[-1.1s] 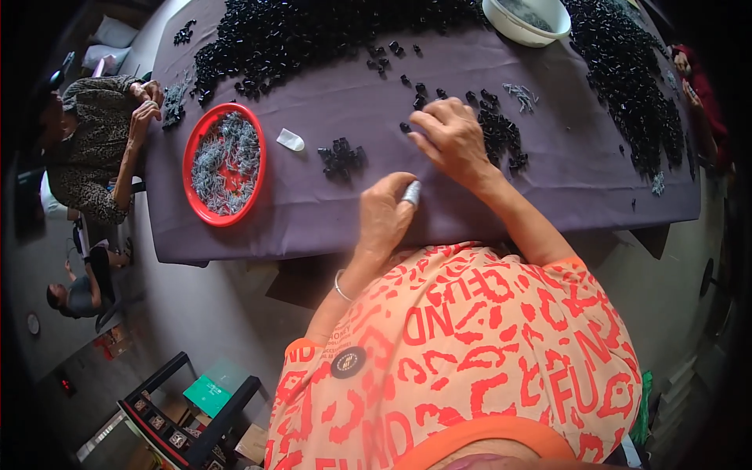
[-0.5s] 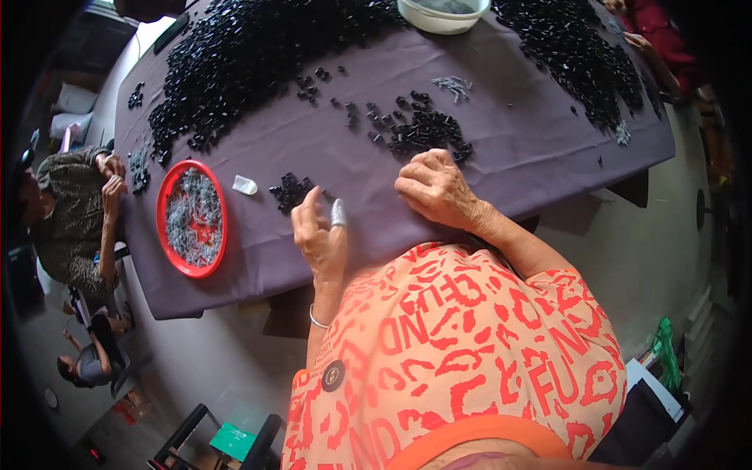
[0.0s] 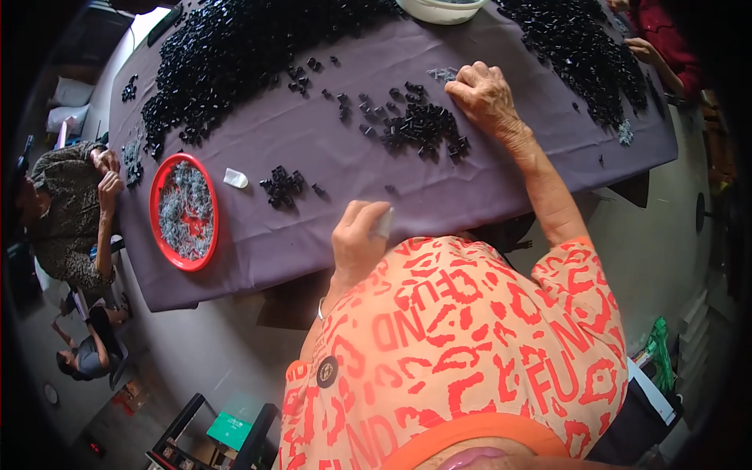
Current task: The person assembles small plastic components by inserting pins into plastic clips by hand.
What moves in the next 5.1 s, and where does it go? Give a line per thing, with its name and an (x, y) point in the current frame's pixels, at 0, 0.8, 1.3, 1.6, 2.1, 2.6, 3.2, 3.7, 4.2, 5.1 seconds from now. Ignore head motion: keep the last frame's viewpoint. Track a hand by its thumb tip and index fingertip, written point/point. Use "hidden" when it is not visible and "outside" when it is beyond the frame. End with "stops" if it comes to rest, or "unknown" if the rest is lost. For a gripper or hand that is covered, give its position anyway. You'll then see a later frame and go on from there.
thin gray pin: hidden hidden (446, 131) (438, 146) (426, 175) (426, 175) (411, 171) (398, 183) stops
left hand: (382, 213)/(382, 203) (372, 138)/(370, 128) (370, 143)/(365, 130) (365, 182)/(361, 170) (391, 194)/(385, 179) (390, 190)/(385, 181) (378, 183)/(387, 171) (383, 189)/(391, 175) (385, 188)/(392, 178) (386, 188)/(392, 182)
right hand: (453, 92)/(452, 90) (463, 123)/(461, 117) (451, 131)/(450, 123) (444, 147)/(443, 139) (431, 173)/(431, 167) (431, 172)/(430, 168) (418, 174)/(415, 167) (404, 183)/(405, 180) (402, 186)/(400, 181) (403, 185)/(399, 178)

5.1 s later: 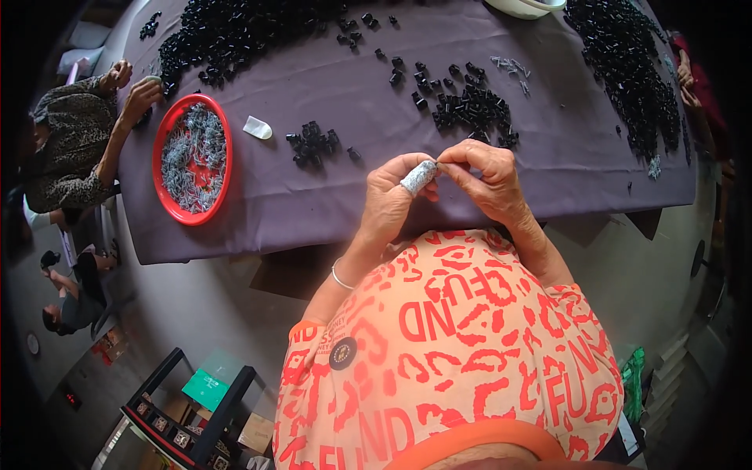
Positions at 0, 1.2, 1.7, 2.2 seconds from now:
small black plastic clip: (435, 164) (418, 161) (433, 168) (434, 171)
small black plastic clip: hidden (445, 135) (450, 163) (442, 169)
left hand: (427, 168)/(433, 163) (403, 162)/(415, 159) (423, 171)/(429, 165) (427, 175)/(431, 166)
right hand: (445, 168)/(443, 161) (447, 142)/(443, 125) (455, 170)/(453, 158) (448, 178)/(448, 167)

